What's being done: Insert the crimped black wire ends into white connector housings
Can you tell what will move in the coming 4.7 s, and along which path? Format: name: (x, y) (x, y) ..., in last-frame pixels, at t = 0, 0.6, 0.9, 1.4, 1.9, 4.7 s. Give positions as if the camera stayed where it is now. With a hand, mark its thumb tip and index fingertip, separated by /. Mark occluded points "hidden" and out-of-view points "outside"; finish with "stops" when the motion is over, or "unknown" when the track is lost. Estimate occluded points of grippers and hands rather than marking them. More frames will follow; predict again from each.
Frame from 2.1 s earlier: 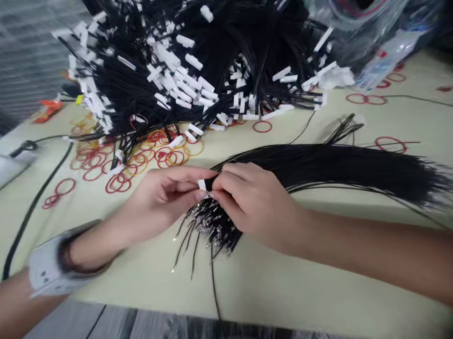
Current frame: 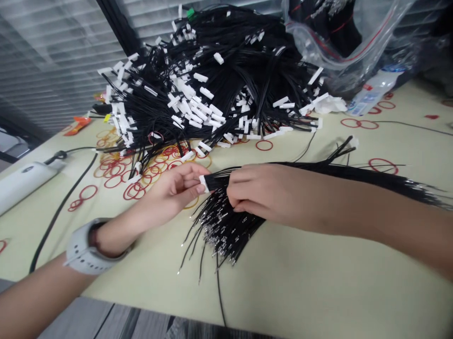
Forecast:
wide white connector with many long black wires: (212, 182) (209, 182) (210, 183) (212, 188) (206, 175) outside
single black wire with crimped end: (233, 207) (226, 186) (225, 186) (221, 191) hidden hidden
left hand: (211, 189)/(212, 178) (210, 187)/(215, 178) (210, 189)/(216, 178) (211, 195)/(217, 181) (204, 179)/(209, 166) (255, 210)/(257, 180)
right hand: (240, 203)/(247, 214) (232, 185)/(237, 194) (231, 186)/(234, 193) (228, 191)/(228, 196) (219, 217)/(214, 213) outside

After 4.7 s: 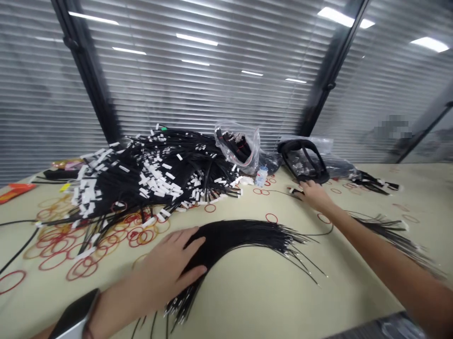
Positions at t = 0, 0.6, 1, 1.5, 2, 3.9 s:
wide white connector with many long black wires: (299, 195) (310, 205) stops
short black wire harness with white end connectors: hidden (215, 170) (245, 139) (253, 130) (270, 105) (222, 209)
left hand: (202, 263)/(205, 239) (162, 231)/(170, 226) (177, 274)/(188, 241) (180, 269)/(191, 243) (180, 262)/(191, 240) (168, 233)/(167, 237)
right hand: (291, 182)/(291, 175) (209, 171)/(209, 165) (245, 121)/(245, 125) (245, 118)/(239, 122) (226, 132)/(242, 147) unknown

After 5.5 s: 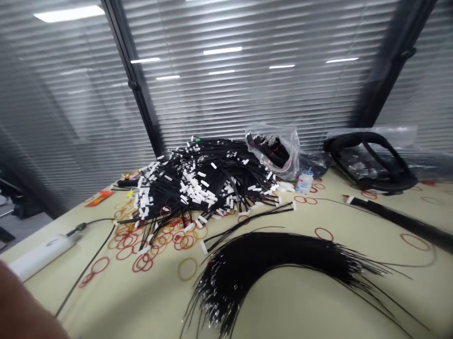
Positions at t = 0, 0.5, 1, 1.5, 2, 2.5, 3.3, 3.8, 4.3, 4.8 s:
short black wire harness with white end connectors: (245, 220) (245, 220) (247, 216) (260, 227) (267, 227) (271, 229) stops
single black wire with crimped end: hidden hidden hidden (238, 273) (226, 255) (228, 253) (224, 256) stops

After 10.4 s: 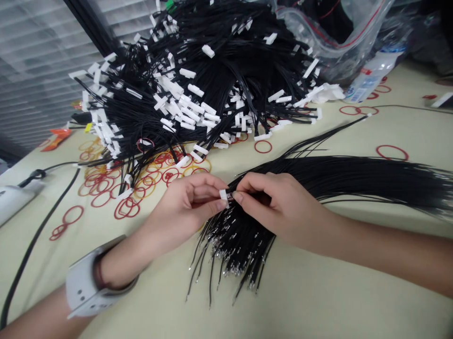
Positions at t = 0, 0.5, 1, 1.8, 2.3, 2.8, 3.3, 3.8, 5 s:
right hand: (237, 194)/(240, 204) (239, 197)/(239, 204) (238, 198)/(240, 206) (239, 194)/(233, 196) (244, 193)/(238, 199) (246, 194)/(237, 193) (243, 195)/(244, 199) (246, 195)/(249, 205) (244, 198)/(246, 206)

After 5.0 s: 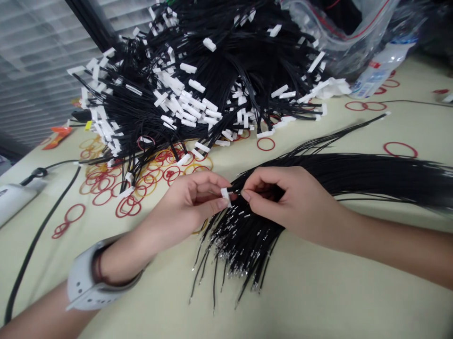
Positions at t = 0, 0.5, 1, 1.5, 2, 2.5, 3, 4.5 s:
short black wire harness with white end connectors: (302, 147) (302, 147) (301, 146) (302, 146) (300, 147) (284, 140) (284, 141) (289, 148)
single black wire with crimped end: hidden hidden hidden hidden hidden hidden (252, 208) (241, 193)
left hand: (233, 201)/(231, 193) (234, 201)/(233, 190) (235, 204)/(236, 196) (234, 199)/(233, 192) (235, 202)/(232, 194) (235, 205)/(239, 202) (228, 194)/(226, 185) (234, 204)/(231, 191)
right hand: (247, 196)/(249, 205) (246, 195)/(246, 205) (242, 197)/(245, 205) (250, 194)/(247, 201) (245, 194)/(241, 202) (249, 195)/(242, 205) (255, 205)/(259, 211) (250, 194)/(248, 200)

